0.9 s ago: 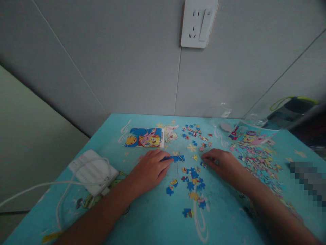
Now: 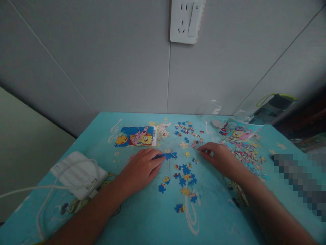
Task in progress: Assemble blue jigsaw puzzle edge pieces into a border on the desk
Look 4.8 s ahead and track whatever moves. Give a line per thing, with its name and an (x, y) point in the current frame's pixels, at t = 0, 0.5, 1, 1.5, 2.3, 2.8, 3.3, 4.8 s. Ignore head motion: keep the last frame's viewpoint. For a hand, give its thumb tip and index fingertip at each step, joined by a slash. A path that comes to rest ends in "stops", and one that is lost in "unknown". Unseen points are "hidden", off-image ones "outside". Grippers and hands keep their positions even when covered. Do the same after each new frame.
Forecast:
small blue puzzle piece: hidden hidden hidden hidden hidden (192, 184) (190, 175) (155, 164)
left hand: (160, 165)/(167, 159) (160, 165)/(168, 160) (160, 165)/(168, 159) (160, 165)/(168, 159) (160, 166)/(167, 160) (160, 166)/(167, 160) (161, 166)/(167, 159) (155, 156)/(157, 157)
right hand: (203, 153)/(197, 153) (200, 159)/(195, 160) (201, 159)/(197, 159) (199, 162)/(198, 163) (200, 167)/(199, 165) (194, 188)/(189, 185) (192, 177)/(192, 177) (160, 165)/(156, 164)

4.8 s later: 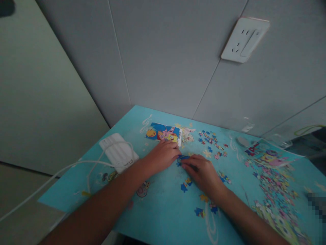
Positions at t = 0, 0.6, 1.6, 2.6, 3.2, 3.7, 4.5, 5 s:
joined strip of blue puzzle edge pieces: (182, 158) (181, 158) (184, 158) (182, 158) (182, 158) (181, 158) (189, 159) (189, 159)
right hand: (184, 165)/(180, 163) (181, 167)/(177, 164) (187, 165)/(189, 172) (182, 168)/(182, 168) (181, 167)/(182, 167) (181, 168)/(177, 167) (230, 161)/(224, 156) (230, 171)/(227, 173)

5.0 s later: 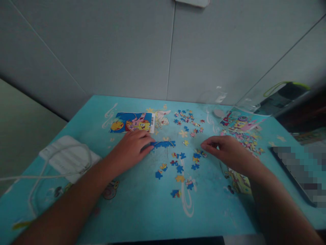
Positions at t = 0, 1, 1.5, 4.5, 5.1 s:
left hand: (153, 147)/(155, 143) (153, 147)/(155, 142) (153, 147)/(155, 142) (151, 155)/(165, 153) (155, 159)/(166, 154)
right hand: (204, 146)/(202, 149) (200, 160)/(199, 157) (196, 166)/(194, 165) (199, 154)/(199, 152) (200, 152)/(199, 150)

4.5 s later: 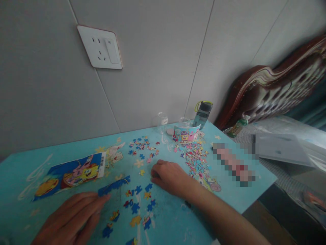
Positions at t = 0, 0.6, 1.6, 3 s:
left hand: (95, 209)/(109, 199) (98, 212)/(110, 200) (109, 214)/(120, 196) (98, 200)/(99, 193)
right hand: (153, 180)/(154, 177) (156, 177)/(156, 175) (144, 182)/(144, 184) (134, 189)/(132, 191)

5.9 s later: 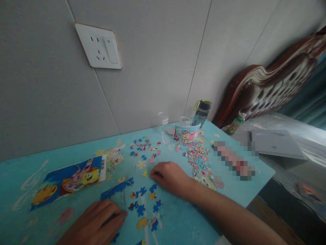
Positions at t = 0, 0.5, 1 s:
left hand: (116, 222)/(127, 217) (119, 219)/(128, 219) (123, 226)/(128, 221)
right hand: (155, 177)/(152, 179) (159, 169)/(157, 171) (158, 170)/(155, 171)

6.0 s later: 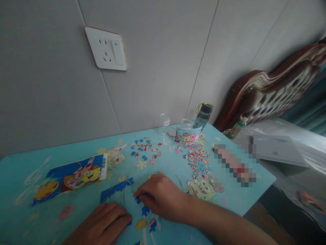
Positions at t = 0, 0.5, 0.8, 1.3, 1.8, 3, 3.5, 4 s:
blue and yellow puzzle piece: hidden (134, 196) (129, 200) (129, 200) (128, 202) (135, 196) stops
left hand: (120, 226)/(132, 222) (126, 223)/(131, 212) (127, 224)/(130, 207) (124, 222)/(125, 213) (124, 219)/(124, 211) (94, 194)/(97, 193) (104, 202)/(106, 198) (106, 204)/(112, 193)
right hand: (142, 198)/(136, 199) (135, 201)/(134, 195) (128, 214)/(130, 209) (130, 209)/(132, 203) (130, 212)/(126, 207) (139, 215)/(132, 211) (143, 197)/(138, 198) (142, 193)/(137, 196)

